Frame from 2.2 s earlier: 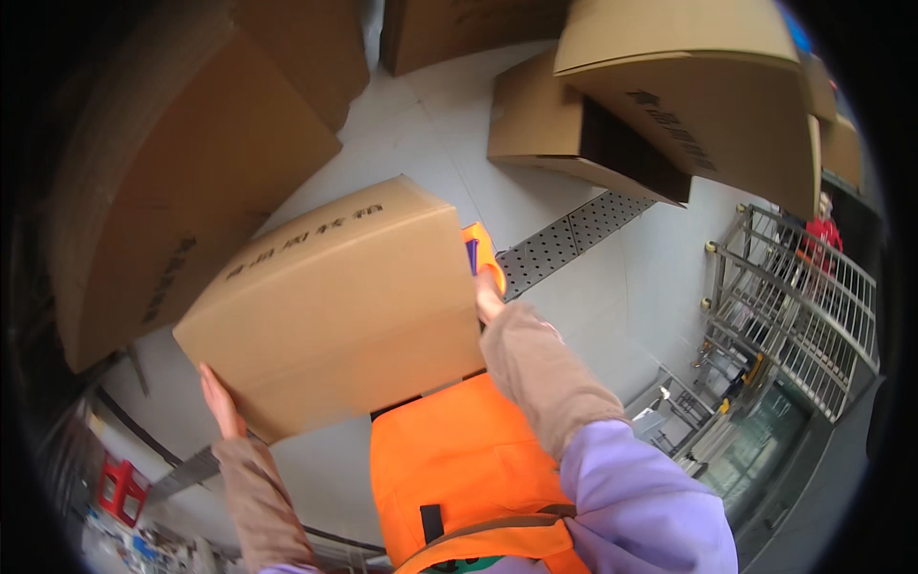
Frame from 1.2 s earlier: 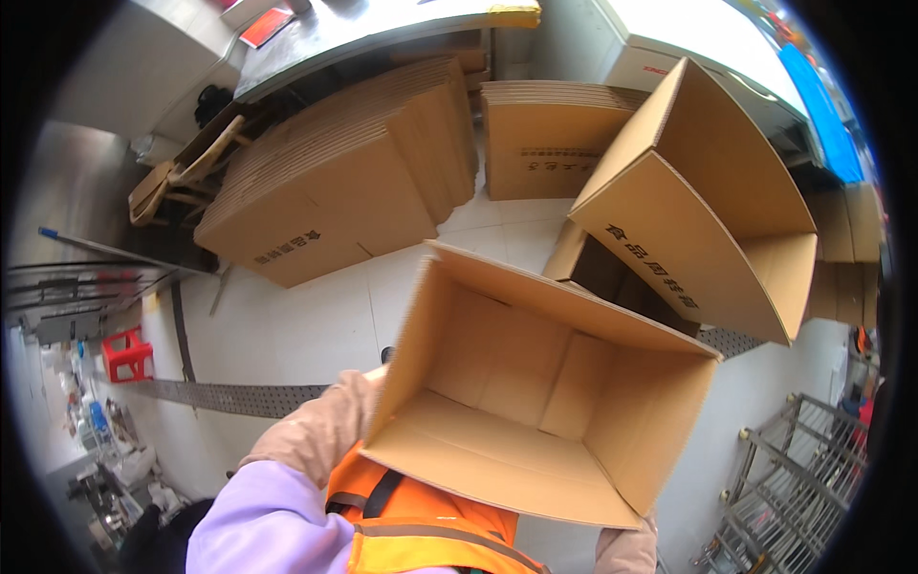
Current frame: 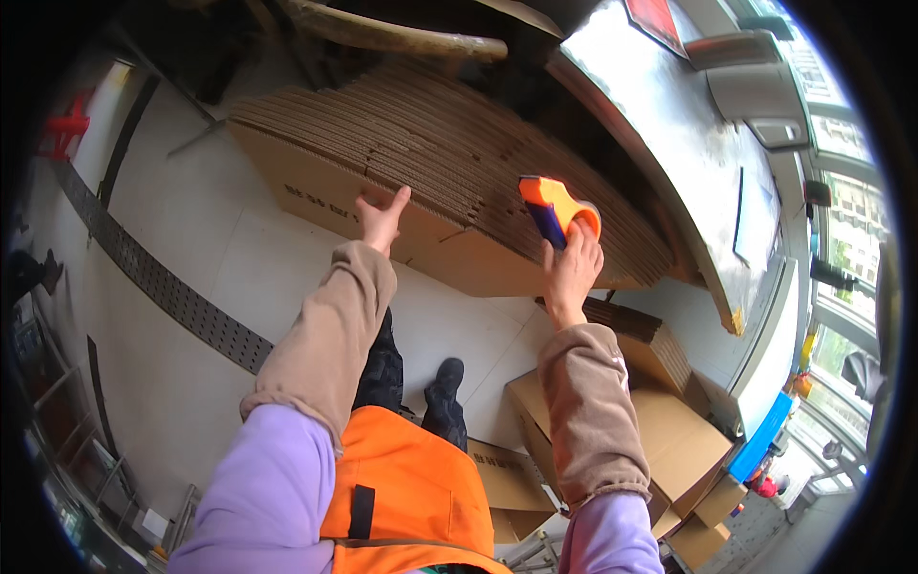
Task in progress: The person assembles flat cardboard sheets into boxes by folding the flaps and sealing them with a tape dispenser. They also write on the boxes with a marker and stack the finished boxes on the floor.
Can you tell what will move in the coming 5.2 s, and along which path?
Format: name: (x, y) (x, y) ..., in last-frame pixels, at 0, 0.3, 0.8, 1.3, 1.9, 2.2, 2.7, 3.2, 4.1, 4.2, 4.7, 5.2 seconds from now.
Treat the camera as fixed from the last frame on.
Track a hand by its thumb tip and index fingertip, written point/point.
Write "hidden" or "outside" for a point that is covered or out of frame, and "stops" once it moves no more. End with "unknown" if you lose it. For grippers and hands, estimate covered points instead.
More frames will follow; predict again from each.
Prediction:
orange and blue tape dispenser: (556, 210) (550, 190) (550, 190) (550, 190) (550, 190) (550, 190) (550, 190) (567, 179) (303, 353) (308, 365) (349, 380) (330, 365)
brown printed cardboard box: (387, 222) (324, 251) (345, 349) (335, 385) (334, 354) (337, 345) (337, 344) (348, 341) (309, 337) (309, 337) (309, 337) (355, 346)
left hand: (407, 187)/(364, 194) (376, 272)/(354, 262) (339, 437)/(328, 421) (414, 451)/(381, 439) (349, 416)/(325, 403) (353, 378)/(322, 368) (281, 306)/(259, 289) (295, 309)/(273, 289) (272, 328)/(290, 328) (279, 338)/(292, 340) (251, 260)/(258, 262) (297, 276)/(278, 258)
right hand: (551, 239)/(570, 223) (422, 290)/(427, 269) (386, 277)/(388, 268) (286, 336)/(277, 335) (331, 351)/(312, 335) (337, 360)/(323, 336) (353, 389)/(359, 358) (552, 196)/(580, 192) (311, 379)/(317, 364) (319, 391)/(325, 379) (359, 398)/(366, 397) (331, 384)/(347, 383)

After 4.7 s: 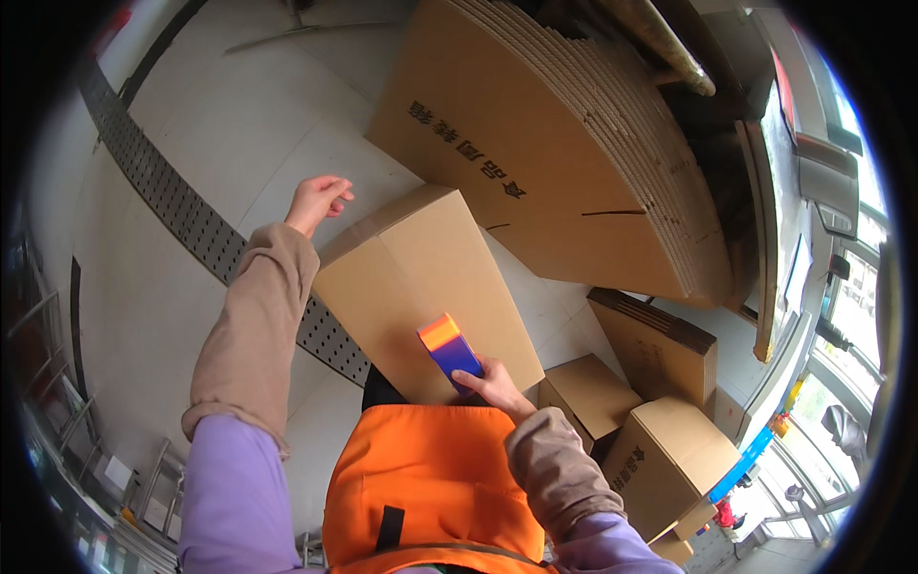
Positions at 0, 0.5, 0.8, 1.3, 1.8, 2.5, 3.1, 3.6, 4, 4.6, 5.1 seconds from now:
orange and blue tape dispenser: (450, 352) (435, 331) (492, 420) (489, 379) hidden hidden (605, 469) (706, 214) stops
brown printed cardboard box: (423, 294) (464, 314) (446, 321) (449, 319) (589, 440) (538, 455) (551, 427) stops
brown printed cardboard box: hidden hidden hidden hidden hidden hidden hidden (512, 169) (446, 228) (420, 349) (416, 314)
left hand: (343, 184)/(348, 190) (394, 217)/(368, 191) (383, 210)/(349, 181) (375, 191)/(355, 173) (492, 379)/(508, 346) (544, 386)/(529, 389) (526, 241)/(503, 252) (551, 175)/(508, 163) (456, 271)/(447, 258) (380, 425)/(365, 400) (452, 422)/(454, 413)
right hand: (456, 374)/(458, 373) (426, 353)/(435, 354) (480, 438)/(486, 432) (462, 384)/(466, 379) (505, 529)/(511, 528) (520, 529)/(522, 531) (583, 478)/(594, 475) (672, 228)/(697, 212) (543, 274)/(545, 270) (443, 248)/(443, 203) (394, 326)/(394, 294)

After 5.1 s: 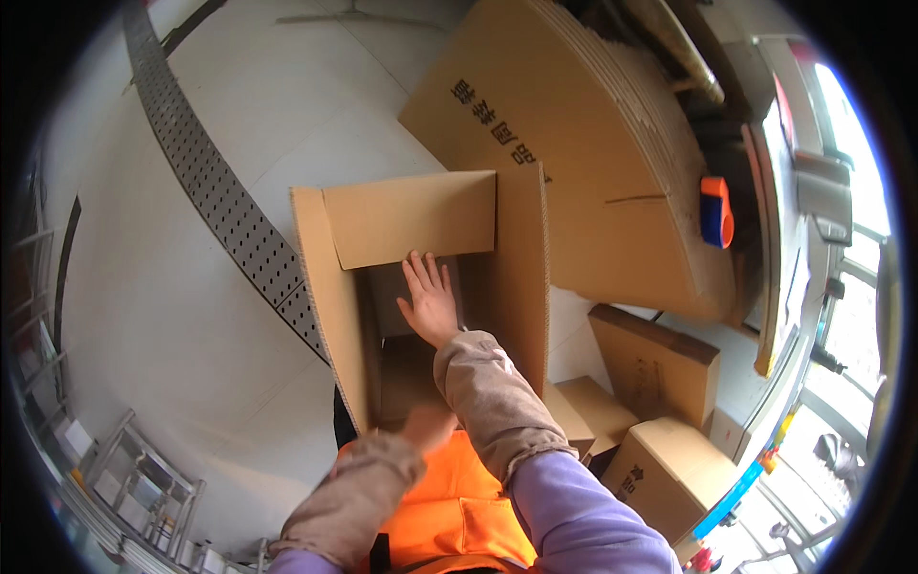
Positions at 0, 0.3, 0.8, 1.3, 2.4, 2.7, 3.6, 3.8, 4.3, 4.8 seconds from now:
orange and blue tape dispenser: (716, 212) (716, 212) (716, 212) (716, 212) (572, 349) (543, 365) (436, 367) (432, 337) (428, 338) (432, 462)
brown printed cardboard box: (423, 294) (407, 284) (447, 284) (435, 297) (438, 293) (444, 281) (456, 279) (456, 279) (460, 308) (428, 302)
left hand: (450, 414)/(453, 406) (406, 366)/(391, 343) (416, 290)/(403, 239) (426, 217)/(419, 176) (432, 238)/(427, 200) (452, 223)/(442, 191) (439, 128)/(436, 134) (420, 168)/(418, 168) (449, 208)/(437, 166) (439, 170)/(430, 134)
right hand: (402, 298)/(408, 261) (389, 290)/(398, 259) (512, 326)/(550, 303) (413, 344)/(434, 313) (542, 375)/(544, 356) (511, 401)/(511, 369) (421, 395)/(426, 386) (418, 360)/(421, 362) (410, 363)/(419, 364) (416, 472)/(418, 468)

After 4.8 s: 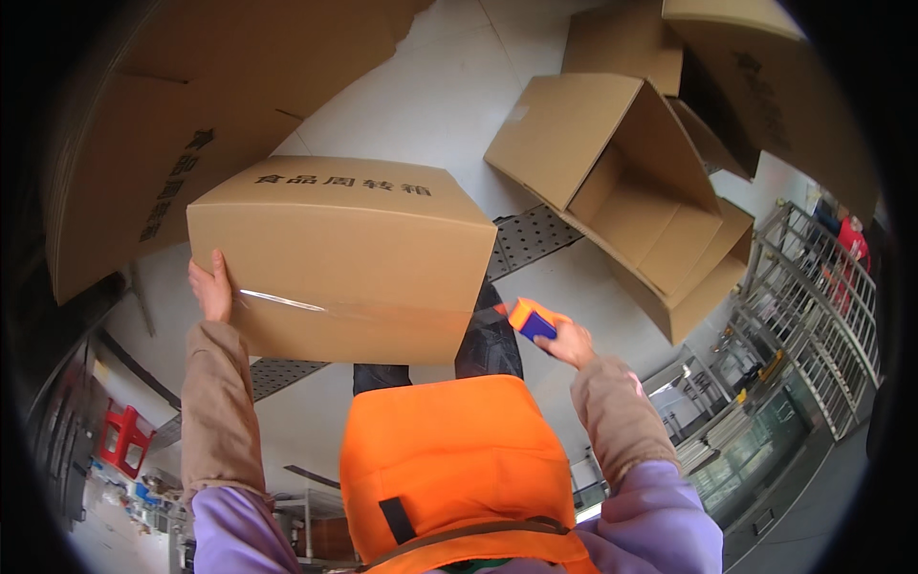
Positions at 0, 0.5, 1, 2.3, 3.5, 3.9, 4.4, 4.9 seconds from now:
orange and blue tape dispenser: (535, 321) (587, 359) (485, 281) hidden hidden hidden hidden hidden
brown printed cardboard box: (344, 265) (339, 264) (337, 264) (754, 208) (640, 241) stops
brown printed cardboard box: hidden hidden hidden hidden (170, 152) (218, 243) (285, 320) (303, 261)
left hand: (216, 253)/(193, 254) (213, 246)/(191, 248) (202, 249)/(203, 251) (610, 137)/(613, 142) (174, 121)/(177, 156) (262, 260)/(259, 258) (400, 379)/(374, 368) (425, 303)/(422, 292)
right hand: (536, 343)/(546, 324) (587, 379)/(604, 362) (466, 288)/(478, 283) (749, 328)/(754, 326) unknown

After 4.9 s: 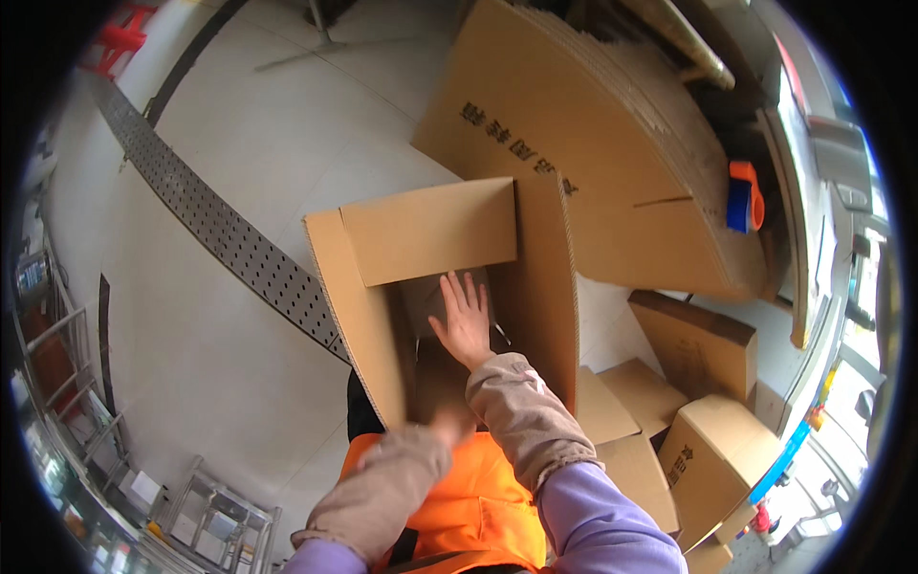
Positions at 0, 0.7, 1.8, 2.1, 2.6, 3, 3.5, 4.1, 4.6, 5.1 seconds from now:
orange and blue tape dispenser: (744, 197) (744, 197) (744, 195) (679, 236) (497, 299) (453, 313) (447, 329) (461, 432) (459, 416) (509, 461)
brown printed cardboard box: (445, 294) (485, 285) (448, 309) (447, 307) (442, 272) (442, 272) (441, 298) (415, 296) (400, 279) (472, 311)
left hand: (473, 416)/(475, 408) (444, 313)/(434, 272) (409, 219)/(408, 197) (422, 221)/(422, 206) (449, 189)/(456, 200) (431, 188)/(431, 199) (410, 202)/(407, 196) (428, 173)/(400, 138) (428, 152)/(402, 125) (485, 141)/(475, 124)
right hand: (438, 317)/(445, 282) (551, 320)/(577, 304) (727, 201)/(748, 202) (659, 261)/(666, 249) (479, 346)/(474, 321) (452, 360)/(451, 346) (442, 355)/(444, 357) (448, 451)/(453, 438) (445, 416)/(457, 409) (499, 431)/(498, 426)

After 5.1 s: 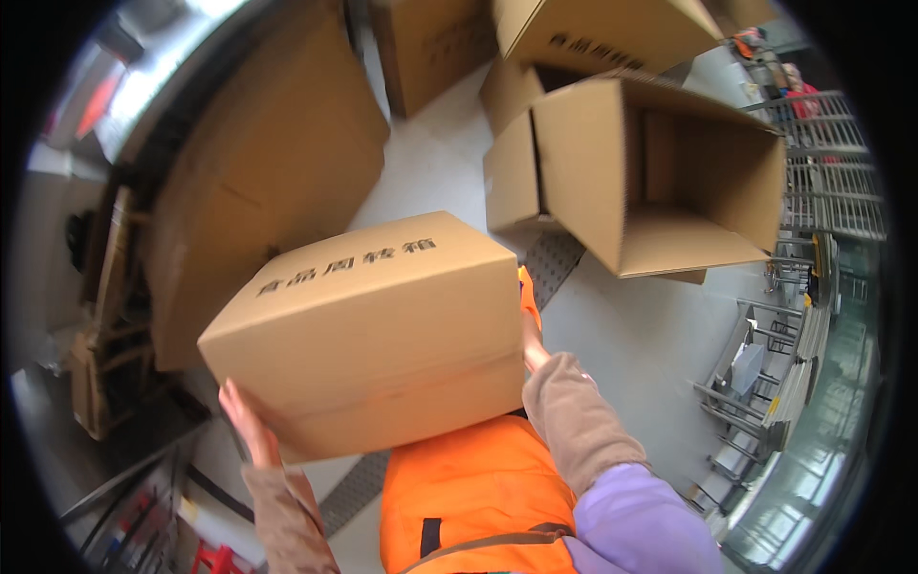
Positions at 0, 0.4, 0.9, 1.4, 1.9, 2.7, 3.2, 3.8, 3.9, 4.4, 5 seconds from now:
orange and blue tape dispenser: (528, 298) (598, 223) (594, 127) (303, 151) (191, 159) stops
brown printed cardboard box: (370, 337) (293, 218) (420, 173) stops
brown printed cardboard box: hidden hidden hidden hidden (241, 258) (271, 421) (307, 419) (346, 438) (348, 425) (353, 416) (343, 415)
left hand: (225, 385)/(224, 377) (145, 470)/(172, 438) (385, 378)/(378, 373) (207, 286)/(235, 297) (206, 271)/(224, 282) (294, 444)/(293, 436) (374, 485)/(368, 477) (412, 466)/(384, 479) (456, 438)/(422, 439) (403, 433)/(380, 428) (298, 424)/(280, 432)
right hand: (492, 308)/(496, 300) (558, 258)/(552, 242) (574, 158)/(568, 154) (322, 182)/(335, 164) (223, 165)/(214, 157) (328, 387)/(304, 378) (236, 362)/(225, 349) (300, 442)/(292, 448) (325, 427)/(310, 436) (348, 423)/(325, 426) (363, 415)/(344, 383)

